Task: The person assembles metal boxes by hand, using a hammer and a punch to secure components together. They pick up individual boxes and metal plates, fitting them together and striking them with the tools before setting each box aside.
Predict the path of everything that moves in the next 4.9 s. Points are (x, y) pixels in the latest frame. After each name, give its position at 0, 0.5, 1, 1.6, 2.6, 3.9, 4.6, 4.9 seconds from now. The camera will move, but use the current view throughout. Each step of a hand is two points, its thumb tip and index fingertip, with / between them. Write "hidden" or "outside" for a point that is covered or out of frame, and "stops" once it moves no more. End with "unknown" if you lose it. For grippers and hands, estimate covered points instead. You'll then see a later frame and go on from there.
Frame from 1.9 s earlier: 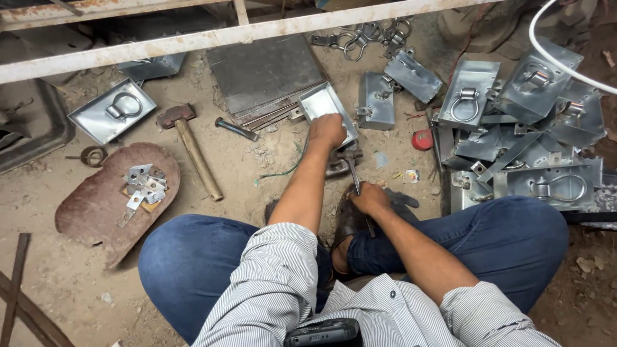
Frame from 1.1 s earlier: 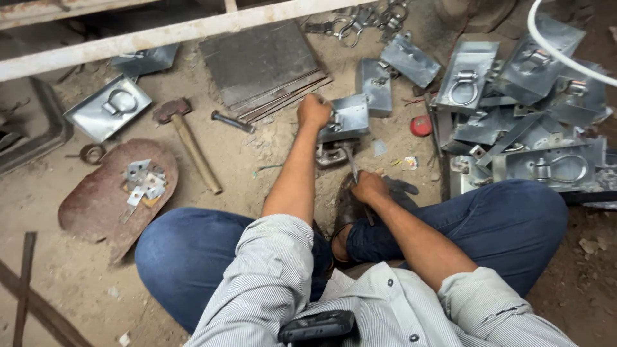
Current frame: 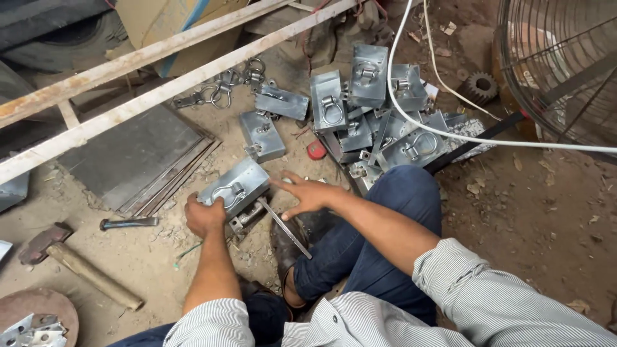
galvanized metal box with ring latch: (234, 190) (224, 187) (221, 190) (222, 188) (227, 186) (224, 184) (231, 182) (231, 184)
left hand: (219, 201)/(193, 194) (212, 199)/(185, 198) (209, 202)/(179, 197) (210, 202)/(179, 195) (217, 201)/(186, 196) (212, 201)/(186, 194) (211, 196)/(184, 190) (221, 197)/(193, 190)
right hand: (282, 215)/(271, 173) (290, 234)/(272, 209) (290, 241)/(272, 220) (289, 238)/(272, 218) (293, 241)/(280, 223) (289, 249)/(273, 229) (291, 244)/(283, 228) (297, 246)/(288, 230)

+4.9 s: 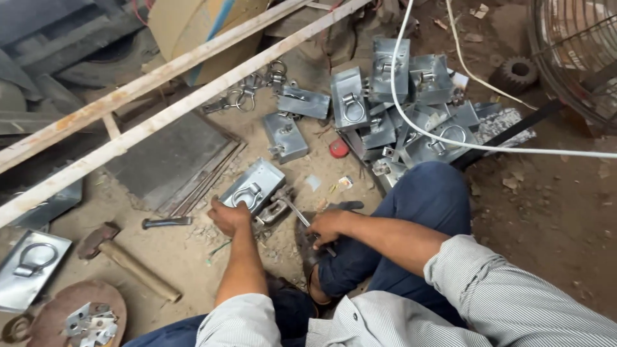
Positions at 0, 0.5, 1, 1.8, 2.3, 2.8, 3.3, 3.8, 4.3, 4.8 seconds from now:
small ball-peen hammer with metal handle: (306, 222) (299, 214) (304, 207) stops
left hand: (243, 204)/(216, 197) (239, 208)/(208, 203) (238, 210)/(208, 208) (239, 211)/(210, 208) (238, 210)/(208, 207) (238, 211)/(207, 207) (239, 211)/(209, 207) (240, 209)/(203, 210) (239, 211)/(202, 209) (238, 210)/(207, 205)
right hand: (317, 251)/(308, 236) (296, 233)/(299, 229) (298, 219)/(307, 197) (298, 222)/(305, 202) stops

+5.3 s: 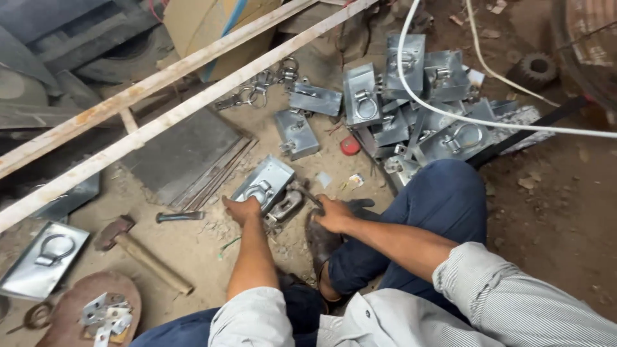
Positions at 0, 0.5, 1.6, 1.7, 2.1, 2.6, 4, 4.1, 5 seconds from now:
galvanized metal box with ring latch: (262, 187) (264, 187) (262, 187) (265, 188) (262, 194) (263, 192) (260, 194) (256, 193) (230, 201)
small ball-peen hammer with metal handle: (317, 202) (320, 202) (318, 206) (320, 204) (326, 180) (300, 167) (309, 167) (306, 176) (294, 180)
left hand: (252, 199)/(221, 196) (253, 202)/(223, 199) (251, 204)/(227, 199) (245, 212)/(227, 210) (241, 207)/(225, 196) (244, 204)/(229, 193) (273, 210)/(250, 172) (272, 209)/(246, 175) (249, 212)/(210, 193)
right hand: (313, 217)/(318, 196) (315, 218)/(319, 196) (315, 227)/(322, 194) (315, 220)/(325, 199) (324, 198)/(336, 189) (308, 174)/(314, 183) (316, 172)/(317, 186) (310, 180)/(318, 191) (295, 187)/(303, 194)

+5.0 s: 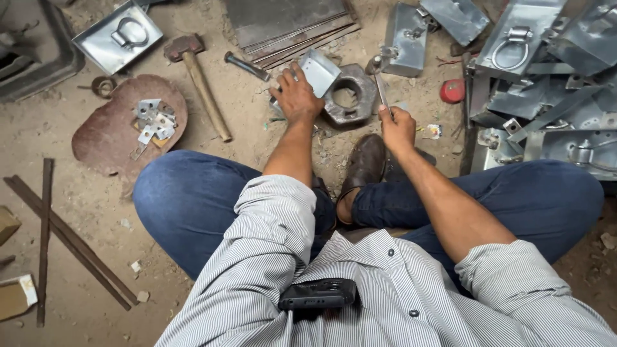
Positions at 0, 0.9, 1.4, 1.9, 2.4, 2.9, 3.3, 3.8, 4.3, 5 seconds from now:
galvanized metal box with ring latch: (307, 82) (306, 81) (306, 79) (319, 78) (344, 89) (338, 92) (339, 94) (340, 95) (344, 93) (347, 100)
small ball-peen hammer with metal handle: (383, 96) (359, 91) (360, 92) (398, 56) (444, 58) (398, 86) (391, 97) (409, 87) (418, 105) (414, 136)
left hand: (318, 105)/(293, 61) (316, 99)/(292, 57) (320, 100)/(294, 57) (319, 98)/(316, 49) (339, 113)/(355, 58) (333, 101)/(349, 67) (336, 102)/(350, 69) (335, 105)/(350, 71) (340, 111)/(351, 68) (341, 121)/(348, 76)
right hand: (380, 104)/(382, 117) (369, 91)/(370, 106) (363, 98)/(365, 106) (387, 72)/(390, 90) (433, 70)/(425, 93) (397, 95)/(392, 113) (388, 108)/(388, 124) (404, 96)/(396, 115) (425, 110)/(440, 109) (417, 145)/(430, 142)

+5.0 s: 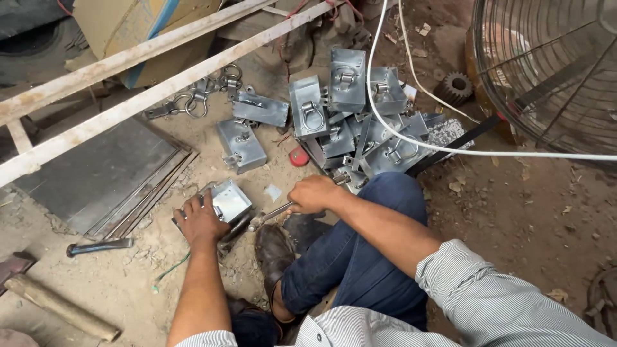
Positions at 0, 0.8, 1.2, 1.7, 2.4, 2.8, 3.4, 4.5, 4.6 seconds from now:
small ball-peen hammer with metal handle: (285, 207) (287, 208) (289, 209) (289, 208) (265, 191) stops
left hand: (223, 228)/(206, 189) (225, 229)/(207, 189) (227, 229)/(207, 190) (228, 227)/(209, 189) (230, 225)/(209, 187) (234, 222)/(213, 183) (225, 200)/(176, 191) (181, 213)/(169, 214) (177, 216)/(167, 216)
right hand: (291, 213)/(300, 204) (290, 215)/(301, 205) (292, 215)/(301, 205) (295, 215)/(305, 205) (274, 197)/(287, 201) (273, 198)/(286, 194) (273, 202)/(290, 197) (274, 200)/(288, 197) (274, 195)/(289, 193)

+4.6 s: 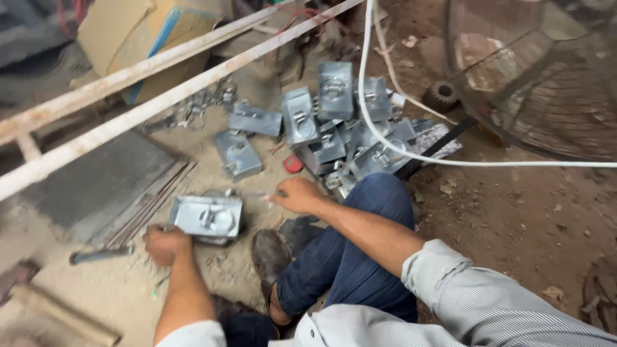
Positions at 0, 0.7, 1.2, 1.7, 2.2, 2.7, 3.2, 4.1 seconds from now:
galvanized metal box with ring latch: (205, 217) (205, 230) (210, 209) (215, 214) (215, 211) (215, 213) stops
small ball-peen hammer with metal handle: (262, 195) (252, 197) (265, 183) (256, 187) (249, 205) (264, 189) (265, 195) (255, 199)
left hand: (177, 225)/(166, 225) (238, 216)/(215, 186) (234, 221)/(202, 191) (234, 231)/(213, 192) (236, 229)/(216, 189) (236, 231)/(212, 190) (236, 231)/(211, 192) (238, 229)/(214, 195)
right hand: (269, 198)/(284, 197) (269, 198)/(277, 202) (267, 195)/(283, 200) (264, 193)/(276, 209) (262, 203)/(279, 218) (260, 206)/(273, 214) (262, 207)/(273, 212) (249, 213)/(259, 220)

